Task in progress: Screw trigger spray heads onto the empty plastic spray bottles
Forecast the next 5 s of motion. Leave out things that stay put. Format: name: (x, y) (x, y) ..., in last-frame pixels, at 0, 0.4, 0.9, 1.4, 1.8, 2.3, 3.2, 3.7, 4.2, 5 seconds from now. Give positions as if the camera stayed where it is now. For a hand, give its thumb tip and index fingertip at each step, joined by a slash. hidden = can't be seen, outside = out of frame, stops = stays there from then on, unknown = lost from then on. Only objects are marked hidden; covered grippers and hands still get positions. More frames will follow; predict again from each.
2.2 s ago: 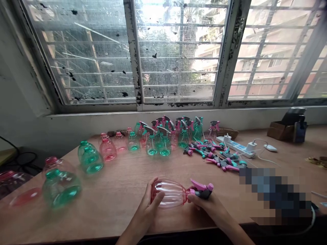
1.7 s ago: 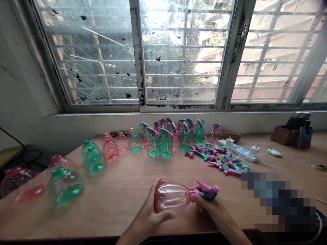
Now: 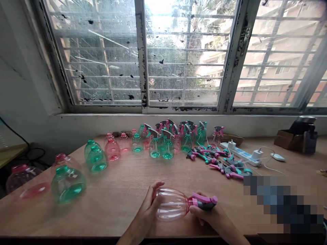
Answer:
pink translucent plastic bottle: (172, 205) (174, 202) (173, 206) (174, 202) (174, 202) (174, 203) (174, 203) (174, 201) (176, 197) (177, 197)
pink and black trigger spray head: (204, 203) (207, 197) (206, 199) (208, 196) (207, 197) (207, 195) (207, 198) (207, 196) (210, 193) (211, 192)
left hand: (161, 193)/(164, 184) (175, 218)/(165, 183) (167, 201)/(162, 181) (172, 208)/(162, 181) (173, 215)/(157, 177) (169, 206)/(160, 178) (171, 214)/(163, 181) (172, 208)/(163, 182) (177, 218)/(161, 176) (173, 213)/(165, 180)
right hand: (189, 206)/(189, 204) (193, 197)/(190, 192) (192, 200)/(191, 200) (194, 198)/(193, 195) (194, 200)/(192, 196) (193, 199)/(196, 210) (194, 202)/(192, 199) (195, 198)/(192, 193) (197, 196)/(194, 193) (197, 195)/(195, 191)

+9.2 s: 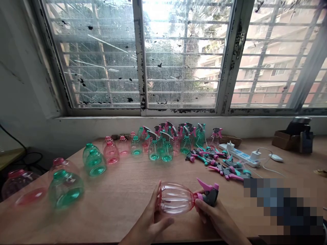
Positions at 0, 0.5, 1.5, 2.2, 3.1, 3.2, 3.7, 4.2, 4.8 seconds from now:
left hand: (171, 217)/(159, 180) (174, 223)/(162, 181) (173, 223)/(162, 184) (174, 223)/(163, 182) (172, 220)/(162, 182) (172, 220)/(160, 181) stops

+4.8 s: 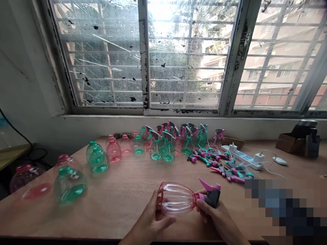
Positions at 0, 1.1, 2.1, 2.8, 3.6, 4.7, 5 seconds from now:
left hand: (176, 219)/(162, 181) (172, 214)/(164, 182) (173, 217)/(164, 181) (174, 218)/(164, 180) (167, 223)/(161, 183) (166, 221)/(163, 183) (167, 224)/(161, 184)

